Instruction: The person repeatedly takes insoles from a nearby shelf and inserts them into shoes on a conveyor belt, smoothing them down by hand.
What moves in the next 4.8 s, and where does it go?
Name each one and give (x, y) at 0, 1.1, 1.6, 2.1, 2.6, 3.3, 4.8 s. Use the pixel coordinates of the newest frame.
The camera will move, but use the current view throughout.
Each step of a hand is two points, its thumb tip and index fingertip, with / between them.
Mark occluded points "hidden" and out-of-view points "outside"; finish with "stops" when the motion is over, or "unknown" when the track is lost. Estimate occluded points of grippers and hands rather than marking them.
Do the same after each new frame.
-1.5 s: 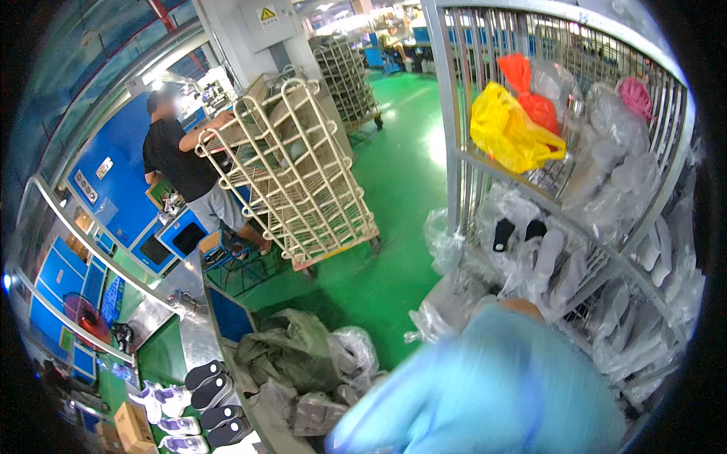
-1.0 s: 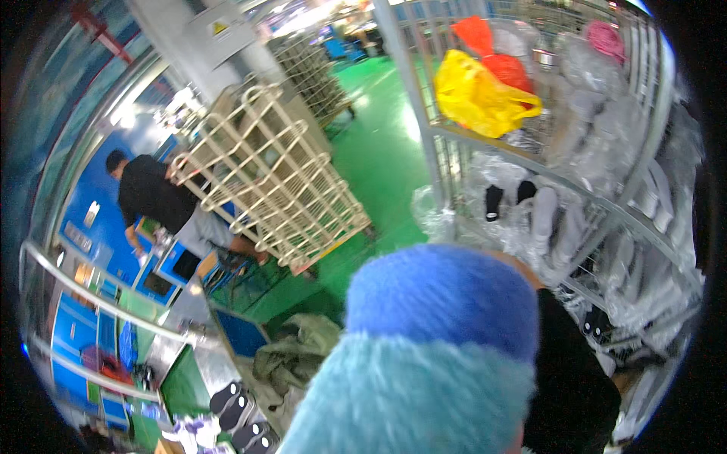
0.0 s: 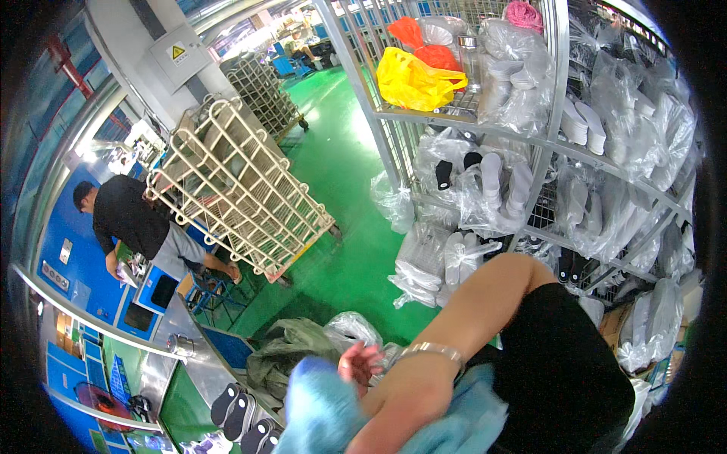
blue checked towel: (381, 420) outside outside (375, 13) hidden hidden hidden
left hand: (370, 372)/(380, 348) outside outside (401, 173)/(390, 168) outside outside outside
right hand: outside outside outside (454, 134)/(442, 125) (431, 398)/(414, 398) outside outside

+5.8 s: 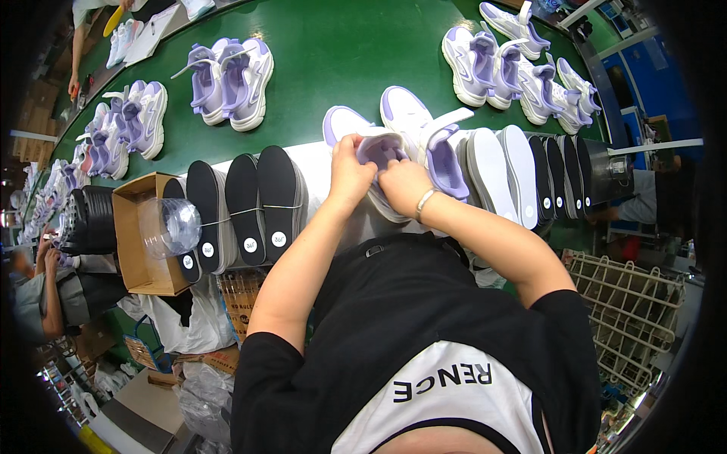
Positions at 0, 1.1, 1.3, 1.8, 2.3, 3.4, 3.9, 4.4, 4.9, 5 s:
white and purple left sneaker: (363, 157) (375, 158) (376, 158) (380, 156) (366, 164) (366, 167) (351, 167) (361, 172) stops
white insole: (385, 157) (396, 176) (397, 174) (409, 182) hidden hidden hidden (381, 178) (382, 180) (382, 185)
left hand: (366, 162)/(358, 141) (374, 164)/(370, 148) (376, 164)/(372, 147) (378, 174)/(375, 149) (377, 173)/(371, 153) (386, 166)/(382, 145) (368, 174)/(360, 152) stops
right hand: (390, 188)/(390, 185) (415, 215)/(407, 203) (418, 217)/(411, 211) (422, 191)/(416, 185) (388, 175)/(382, 163) (410, 188)/(409, 151) (398, 199)/(399, 195) (394, 206)/(391, 202) (401, 208)/(397, 201) (407, 217)/(402, 206)

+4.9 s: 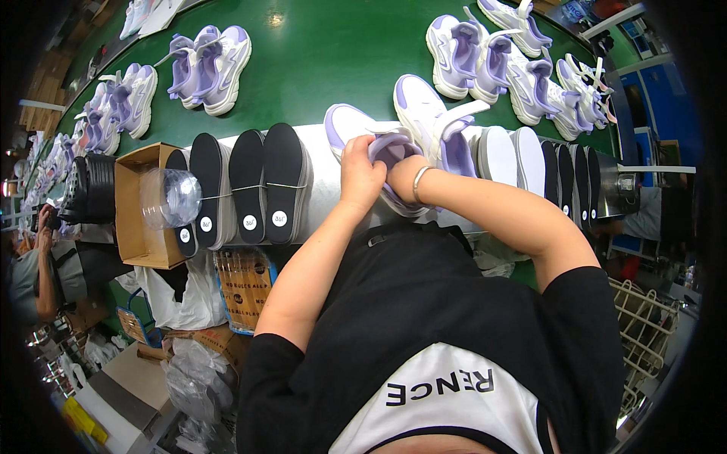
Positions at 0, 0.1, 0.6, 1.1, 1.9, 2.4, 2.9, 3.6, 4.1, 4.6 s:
white and purple left sneaker: (371, 153) (370, 154) (371, 148) (389, 139) (389, 139) (389, 139) (389, 139) (389, 139) (389, 139) (406, 128)
white and purple right sneaker: (434, 125) (434, 125) (434, 125) (442, 137) (446, 150) (444, 148) (447, 147) (456, 153) (464, 154) (456, 165)
white insole: (390, 161) (389, 165) (404, 161) (427, 143) (427, 143) (427, 143) (427, 143) (427, 143) (427, 143) hidden
white insole: (529, 159) (529, 159) (529, 159) (530, 167) (552, 174) (471, 169) (467, 159) (468, 158) (478, 169) (477, 184)
left hand: (376, 161)/(369, 138) (375, 162)/(367, 139) (353, 156)/(349, 131) (449, 135)/(439, 109) (444, 125)/(434, 122) (445, 137)/(435, 133) (449, 139)/(441, 134) (457, 138)/(448, 130) (460, 142)/(452, 136) (451, 165)/(437, 135)
right hand: (406, 196)/(402, 188) (411, 205)/(406, 194) (397, 210)/(390, 185) (522, 192)/(538, 188) (548, 176)/(545, 183) (472, 205)/(481, 188) (465, 186)/(464, 184) (470, 188)/(467, 184) (482, 211)/(478, 205) (482, 199)/(484, 192)

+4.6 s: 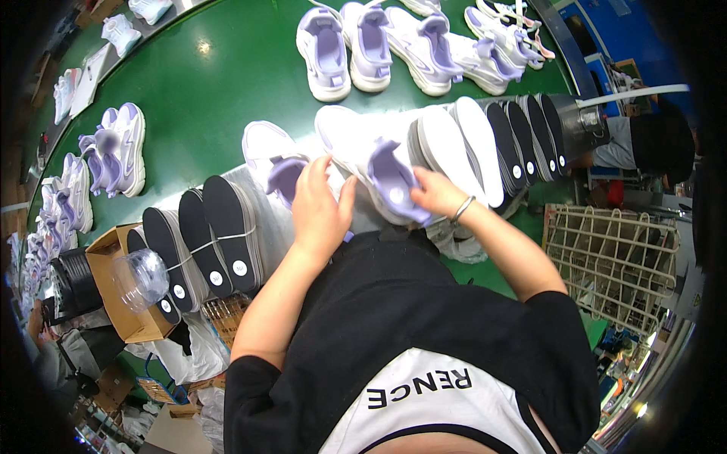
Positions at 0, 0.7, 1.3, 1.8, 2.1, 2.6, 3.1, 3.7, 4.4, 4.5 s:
white and purple left sneaker: (278, 167) (183, 83) (130, 126) stops
white and purple right sneaker: (373, 165) (237, 98) (171, 116) stops
white and purple left sneaker: (324, 53) (324, 53) (326, 103) (306, 167) stops
white and purple right sneaker: (367, 47) (367, 47) (382, 105) (374, 158) stops
white insole: (392, 184) (234, 105) hidden hidden hidden hidden hidden hidden hidden hidden
white insole: hidden hidden hidden hidden hidden (464, 435) (459, 430) (439, 435) (536, 380) (554, 365)
white insole: hidden hidden hidden hidden hidden (425, 441) (425, 441) (431, 443) (537, 387) (557, 371)
left hand: (350, 179)/(323, 154) (214, 93)/(186, 66) (322, 145)/(325, 127) (343, 192)/(349, 175) (451, 233)/(458, 225) (501, 322)/(504, 318) (508, 344)/(508, 342) (503, 346)/(505, 345) (500, 346)/(505, 339) (497, 333)/(503, 326)
right hand: (410, 192)/(413, 182) (376, 118)/(377, 94) (381, 151)/(381, 143) (438, 218)/(438, 200) (491, 288)/(491, 285) (463, 427)/(465, 429) (451, 425)/(452, 427) (421, 435)/(421, 435) (508, 411)/(517, 407) (539, 380)/(551, 374)

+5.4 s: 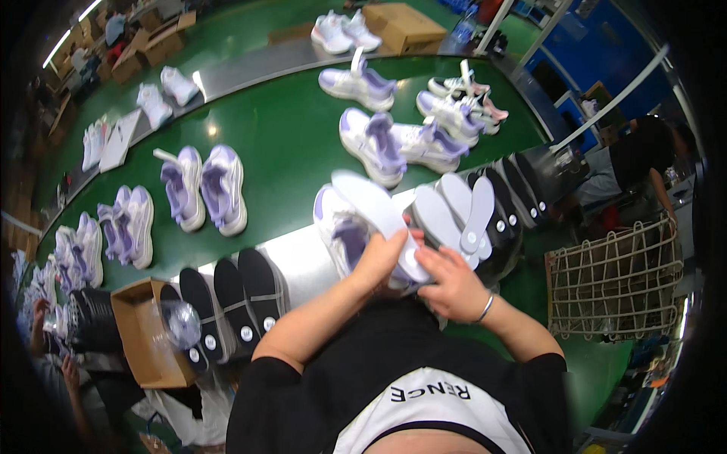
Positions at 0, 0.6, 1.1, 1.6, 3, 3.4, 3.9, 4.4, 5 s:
white and purple left sneaker: (341, 233) (350, 234) (347, 239) (350, 244) (333, 244) (332, 231) stops
white insole: (379, 219) (396, 255) (366, 243) (370, 244) (347, 261) (348, 241) stops
white insole: (478, 215) (478, 215) (478, 215) (478, 215) (478, 215) (483, 212) (459, 261) (464, 272) (411, 243)
left hand: (408, 230)/(410, 220) (357, 239)/(337, 216) (355, 218)/(349, 217) (357, 242)/(347, 214) (326, 245)/(315, 217) (417, 230)/(402, 203) (404, 216)/(393, 209) (401, 222)/(391, 219) (400, 224)/(393, 218)
right hand: (434, 294)/(436, 286) (415, 279)/(426, 268) (371, 262)/(374, 255) (377, 269)/(378, 265) (407, 245)/(401, 235) (471, 217)/(490, 220) (460, 258)/(460, 264) (459, 264)/(460, 271) (420, 261)/(424, 256)

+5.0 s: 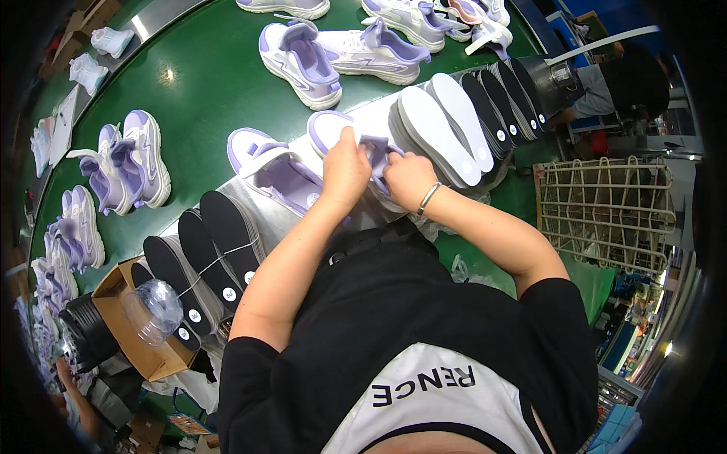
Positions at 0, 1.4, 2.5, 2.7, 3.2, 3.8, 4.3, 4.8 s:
white and purple left sneaker: (275, 174) (275, 174) (271, 167) (238, 158) (160, 124) (163, 138) stops
white and purple right sneaker: (359, 153) (368, 154) (334, 174) (308, 163) (210, 109) (196, 110) stops
white and purple left sneaker: (299, 64) (299, 64) (299, 64) (299, 64) (299, 64) (260, 17) (275, 43) (329, 124)
white and purple sneaker: (375, 53) (375, 53) (375, 53) (375, 53) (352, 45) (371, 22) (370, 22) (375, 30)
white and purple right sneaker: (284, 6) (284, 6) (284, 6) (284, 6) (284, 6) outside (313, 40) (371, 115)
white insole: (381, 165) (387, 160) (354, 188) (322, 185) hidden hidden hidden hidden
left hand: (362, 145)/(353, 138) (365, 140)/(356, 136) (335, 181)/(294, 146) (281, 172)/(248, 143) (204, 98)/(178, 85) (282, 34)/(277, 9) (309, 75)/(298, 65) (391, 185)/(382, 165)
right hand: (394, 187)/(398, 181) (409, 192)/(402, 181) (372, 191)/(377, 184) (378, 151)/(374, 144) (389, 82)/(389, 69) (392, 66)/(400, 59) (387, 61)/(394, 51) (441, 148)/(448, 126)

